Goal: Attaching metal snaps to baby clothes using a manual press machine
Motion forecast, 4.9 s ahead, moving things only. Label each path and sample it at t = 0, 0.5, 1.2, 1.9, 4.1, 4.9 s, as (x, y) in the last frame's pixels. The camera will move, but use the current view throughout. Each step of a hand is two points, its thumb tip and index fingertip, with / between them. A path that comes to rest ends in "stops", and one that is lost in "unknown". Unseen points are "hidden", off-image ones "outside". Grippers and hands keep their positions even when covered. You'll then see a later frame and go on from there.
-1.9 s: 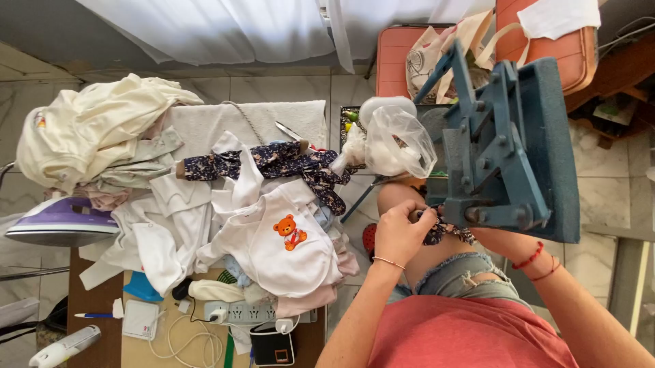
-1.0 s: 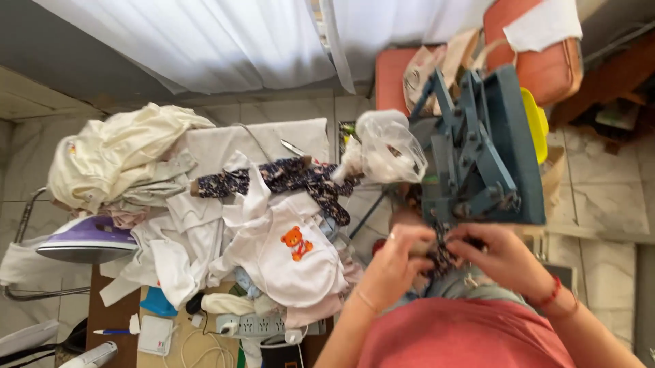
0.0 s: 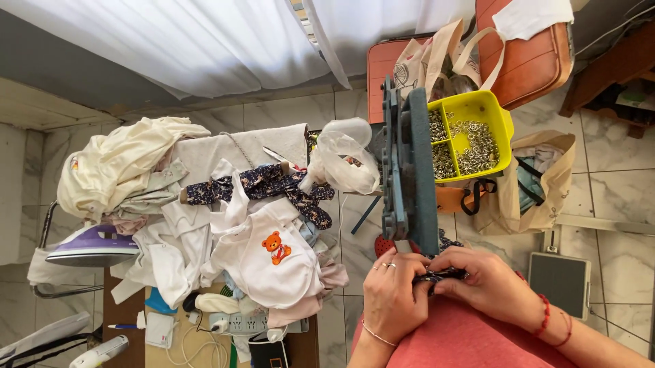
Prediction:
navy floral baby garment: (442, 266) (448, 258) (412, 264) (411, 261) (407, 263) (469, 294)
left hand: (419, 277)/(424, 267) (428, 264)/(426, 260) (412, 284)/(419, 280) (409, 280)/(418, 277) (401, 281)/(408, 274) (369, 344)/(376, 338)
right hand: (435, 284)/(431, 270) (436, 263)/(442, 258) (439, 124)/(443, 123) (404, 209)/(397, 206) (429, 227)/(414, 224) (534, 301)/(519, 306)

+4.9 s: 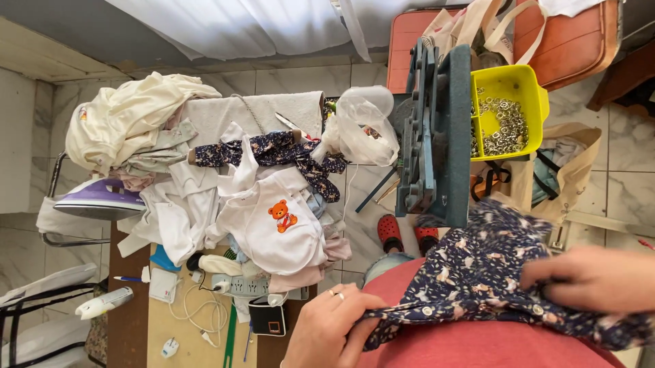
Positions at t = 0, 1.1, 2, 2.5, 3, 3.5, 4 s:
navy floral baby garment: (481, 276) (474, 275) (471, 272) (436, 269) (419, 225) (428, 222) (430, 219)
left hand: (375, 314)/(383, 309) (370, 315)/(390, 313) (411, 328)/(402, 300) (409, 253)/(409, 252) (405, 203)/(403, 202) (404, 195)/(401, 194) (395, 194)/(398, 198)
right hand: (546, 290)/(529, 293) (440, 321)/(440, 317) (429, 316)/(421, 316) (429, 251)/(425, 251) (467, 205)/(450, 197) (486, 208)/(472, 199) (479, 208)/(463, 200)

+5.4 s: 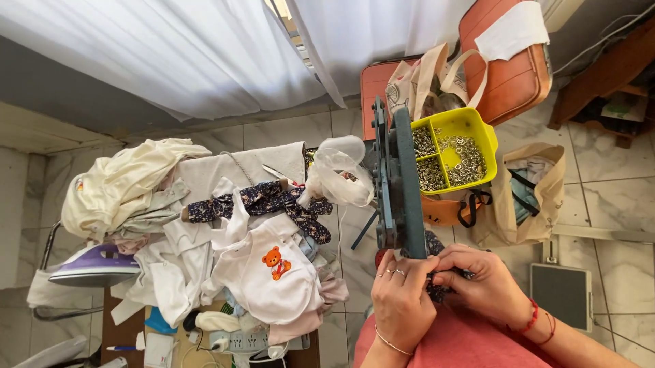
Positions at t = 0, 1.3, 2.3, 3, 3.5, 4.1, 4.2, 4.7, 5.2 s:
navy floral baby garment: (438, 268) (390, 275) (399, 270) (394, 273) (387, 274) (387, 280) (388, 283) (422, 297) (419, 299)
left hand: (418, 273)/(435, 258) (376, 290)/(382, 284) (384, 287)/(390, 280) (380, 288)/(386, 280) (376, 288)/(380, 280) (366, 290)/(371, 286) (362, 297)/(367, 291) (371, 354)/(387, 346) (435, 334)/(423, 331)
right hand: (432, 278)/(429, 275) (411, 231)/(417, 236) (449, 164)/(450, 165) (450, 165)/(451, 167) (415, 229)/(403, 221) (419, 270)/(405, 262) (425, 280)/(413, 268) (560, 299)/(503, 298) (472, 347)/(454, 338)

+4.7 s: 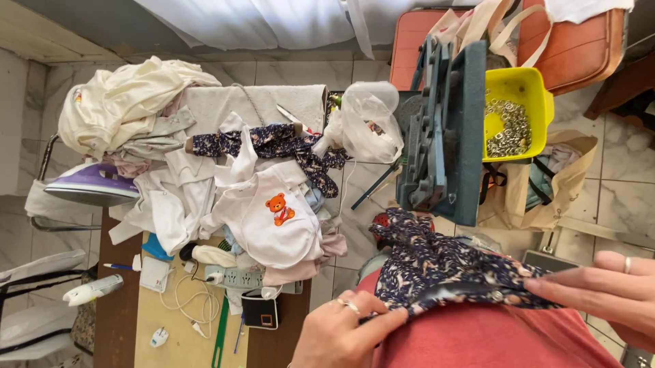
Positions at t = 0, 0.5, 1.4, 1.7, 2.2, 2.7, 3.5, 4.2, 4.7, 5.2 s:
navy floral baby garment: (445, 266) (438, 267) (443, 265) (454, 266) (457, 266) (443, 260) (436, 263) (454, 269) (455, 269) (432, 256)
left hand: (383, 315)/(403, 310) (449, 304)/(435, 299) (439, 288)/(429, 284) (437, 283)/(431, 287) (442, 289)/(434, 285) (434, 298)/(420, 282) (436, 331)/(416, 329) (437, 300)/(429, 297) (435, 282)/(429, 293) (435, 288)/(428, 296)
right hand: (600, 291)/(533, 280) (489, 323)/(468, 311) (500, 314)/(508, 296) (523, 320)/(511, 297) (532, 301)/(529, 302) (476, 313)/(447, 301) (471, 313)/(449, 304) (534, 332)/(520, 316) (549, 332)/(513, 305) (452, 303)/(438, 292)

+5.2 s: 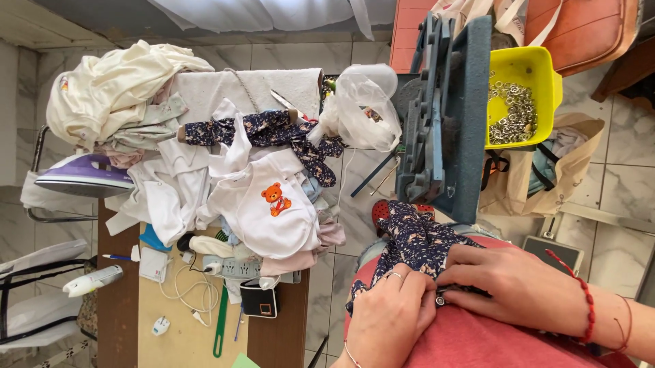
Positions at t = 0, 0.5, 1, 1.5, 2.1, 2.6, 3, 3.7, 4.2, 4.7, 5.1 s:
navy floral baby garment: (425, 250) (422, 247) (418, 223) (417, 206) (428, 210) (406, 228) (411, 252) (443, 243) (444, 238) (451, 227) (450, 232)
left hand: (428, 282)/(420, 291) (418, 270)/(419, 267) (400, 199)/(400, 195) (397, 183)/(395, 183) (394, 186)/(395, 189) (396, 254)/(389, 228) (399, 253)/(393, 268) (437, 275)/(426, 292) (440, 270)/(443, 273) (472, 271)/(444, 243) (477, 267)/(453, 260)
right hand: (444, 299)/(430, 287) (438, 269)/(436, 269) (436, 210)/(423, 206) (472, 202)/(452, 198) (483, 213)/(463, 211) (421, 226)/(415, 224) (419, 270)/(418, 271) (458, 280)/(449, 280) (453, 282)/(454, 276) (459, 253)/(451, 263) (479, 95)/(476, 88)

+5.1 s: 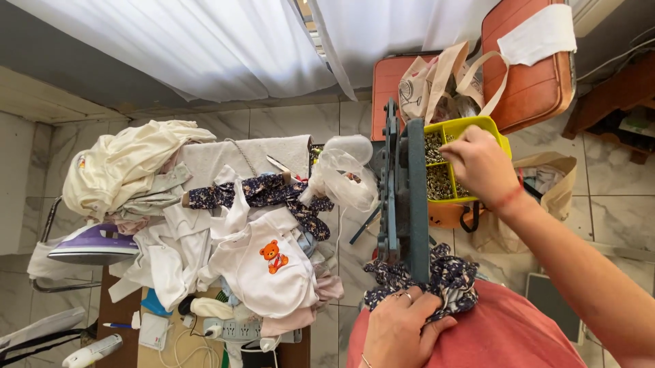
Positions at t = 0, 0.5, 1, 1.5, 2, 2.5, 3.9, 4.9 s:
navy floral baby garment: (430, 284) (413, 286) (417, 287) (424, 286) (413, 289) (406, 288) (429, 309) (424, 307)
left hand: (456, 318)/(435, 311) (439, 315)/(424, 307) (443, 313)/(425, 307) (448, 311)/(429, 307) (439, 313)/(422, 310) (434, 314)/(418, 309) (442, 353)/(427, 355) (434, 309)/(432, 307)
right hand: (443, 159)/(441, 153) (425, 169)/(433, 176) (403, 219)/(409, 225) (454, 182)/(450, 173) (458, 174)/(459, 176) (419, 230)/(419, 229) (523, 323)/(507, 305) (457, 305)/(460, 306)

